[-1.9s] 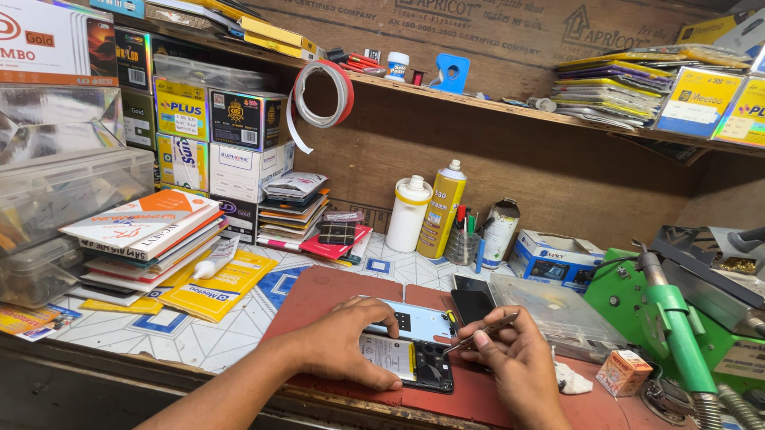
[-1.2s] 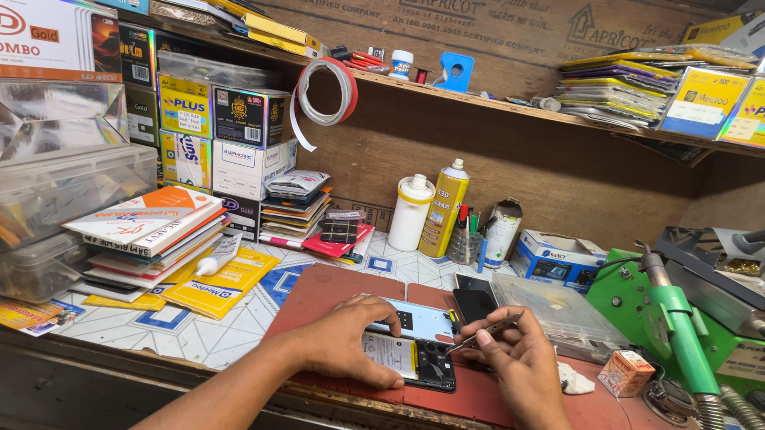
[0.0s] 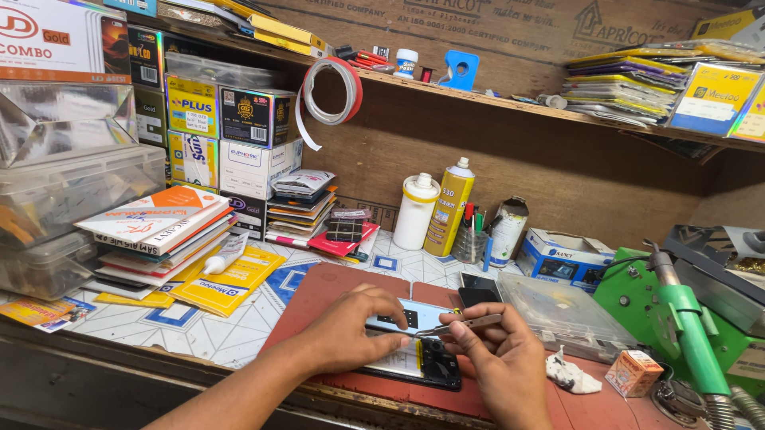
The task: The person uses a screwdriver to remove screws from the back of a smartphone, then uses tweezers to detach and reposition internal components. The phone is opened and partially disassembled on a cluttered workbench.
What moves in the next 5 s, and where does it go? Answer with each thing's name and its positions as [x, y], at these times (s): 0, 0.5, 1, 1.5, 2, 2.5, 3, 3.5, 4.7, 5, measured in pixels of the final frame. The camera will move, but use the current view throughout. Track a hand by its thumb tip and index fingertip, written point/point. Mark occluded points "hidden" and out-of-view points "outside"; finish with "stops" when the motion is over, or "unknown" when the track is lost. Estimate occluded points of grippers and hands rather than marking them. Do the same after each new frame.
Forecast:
opened black smartphone with exposed battery: [403, 358] [401, 355] [402, 351] [411, 339] [415, 334] [396, 307] [382, 316] stops
metal tweezers: [460, 326] [475, 331] [507, 328] [517, 318] [521, 317] [511, 318] [501, 320] [491, 318] [488, 322] [485, 323]
left hand: [405, 349]/[400, 332] [408, 386]/[400, 335] [409, 388]/[402, 325] [418, 345]/[414, 314] [398, 334]/[410, 311] [392, 293]/[386, 279] [367, 307]/[360, 285] stops
right hand: [462, 325]/[469, 315] [476, 328]/[484, 320] [506, 320]/[516, 314] [522, 313]/[534, 308] [521, 312]/[536, 306] [518, 312]/[526, 306] [507, 313]/[516, 311] [500, 313]/[508, 314] [487, 313]/[499, 319] [490, 313]/[503, 321]

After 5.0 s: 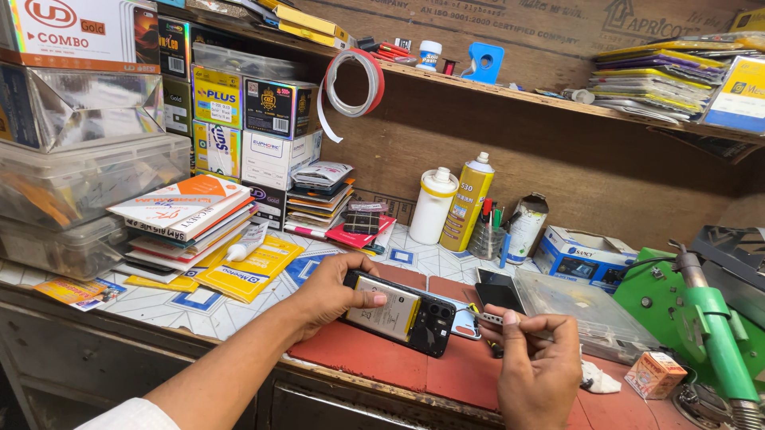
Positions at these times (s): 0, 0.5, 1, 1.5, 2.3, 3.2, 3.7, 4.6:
metal tweezers: [506, 322] [503, 323] [500, 320] [497, 326] [498, 319] [501, 324] [500, 326] [488, 336]
left hand: [386, 302]/[378, 284] [385, 302]/[377, 284] [384, 303]/[376, 284] [385, 302]/[377, 284] [383, 302]/[376, 285] [384, 304]/[375, 288] [384, 304]/[376, 286] [406, 360]/[392, 291]
right hand: [511, 313]/[524, 321] [508, 316]/[522, 324] [502, 319]/[511, 325] [507, 319]/[517, 323] [508, 321]/[515, 324] [513, 319]/[522, 325] [511, 318]/[516, 321] [492, 323]/[494, 321]

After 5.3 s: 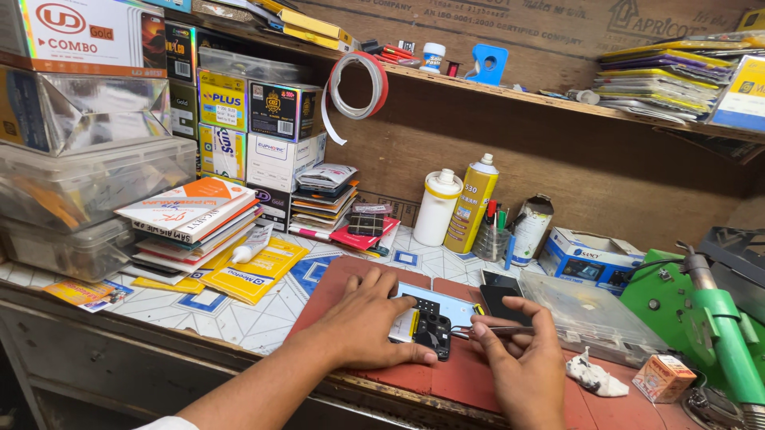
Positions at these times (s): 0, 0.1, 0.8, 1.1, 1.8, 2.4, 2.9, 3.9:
opened black smartphone with exposed battery: [400, 324] [401, 326] [406, 335] [406, 337] [401, 341] stops
metal tweezers: [496, 331] [498, 331] [514, 330] [514, 332] [504, 334] [495, 341] [494, 343] [487, 344]
left hand: [428, 369]/[407, 306] [430, 365]/[409, 306] [418, 388]/[418, 322] [420, 388]/[418, 324] [422, 395]/[418, 331] [413, 389]/[410, 332] stops
right hand: [484, 323]/[504, 303] [489, 323]/[509, 303] [509, 323]/[527, 308] [507, 325]/[526, 310] [496, 327]/[516, 306] [487, 329]/[503, 312] [488, 330]/[503, 311] [477, 331]/[482, 326]

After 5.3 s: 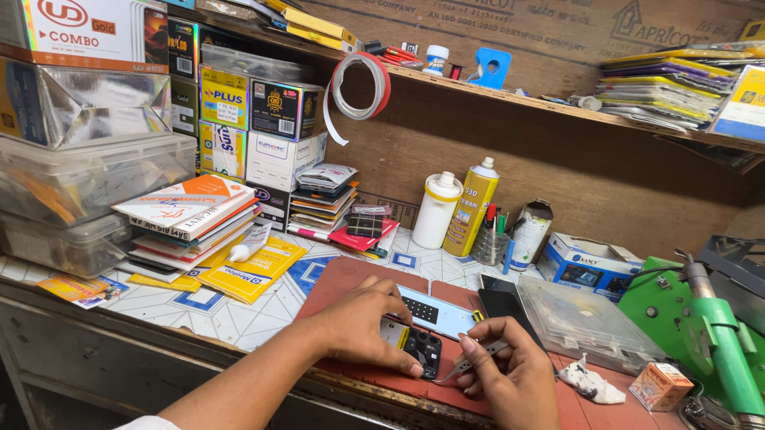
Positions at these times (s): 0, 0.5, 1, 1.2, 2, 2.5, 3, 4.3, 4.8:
metal tweezers: [473, 360] [470, 359] [473, 360] [477, 359] [477, 359] [472, 361] [471, 354] [408, 342] [439, 325]
left hand: [413, 379]/[404, 330] [412, 376]/[403, 328] [412, 374]/[404, 329] [412, 374]/[404, 329] [412, 374]/[404, 329] [383, 375]/[383, 319] [407, 370]/[383, 322] [377, 317]/[352, 308] [371, 309]/[355, 312]
right hand: [464, 337]/[470, 338] [462, 341]/[465, 338] [468, 339]/[471, 337] [469, 338]/[473, 336] [472, 340]/[474, 337] [466, 344]/[469, 341] [454, 338]/[458, 334] [384, 336]/[387, 324] [417, 325]/[420, 311]

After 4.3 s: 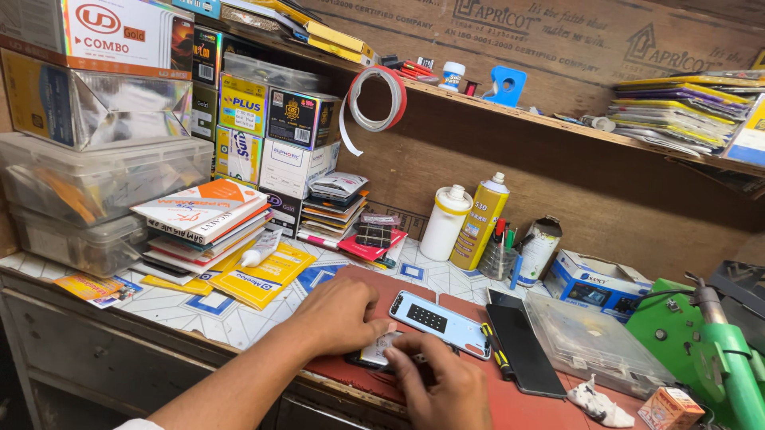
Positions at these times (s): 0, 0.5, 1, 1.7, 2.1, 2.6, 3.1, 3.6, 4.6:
opened black smartphone with exposed battery: [397, 355] [405, 356] [407, 357] [411, 362] [412, 365] [413, 365] [413, 367] [404, 362] [405, 283]
metal tweezers: [418, 357] [450, 341] [449, 347] [401, 355] [399, 354] [401, 352] [404, 359] [430, 359] [512, 319]
left hand: [388, 330]/[362, 320] [381, 321]/[365, 324] [378, 321]/[369, 324] [366, 323]/[370, 324] [368, 325]/[370, 326] [370, 326]/[371, 325] [376, 348]/[368, 335] [366, 384]/[377, 335] [441, 314]/[428, 256]
right hand: [395, 350]/[399, 338] [427, 340]/[431, 325] [425, 342]/[432, 324] [384, 354]/[391, 332] [382, 351]/[389, 335] [382, 351]/[388, 340] [388, 354]/[395, 344] [420, 341]/[426, 333] [498, 306]/[552, 284]

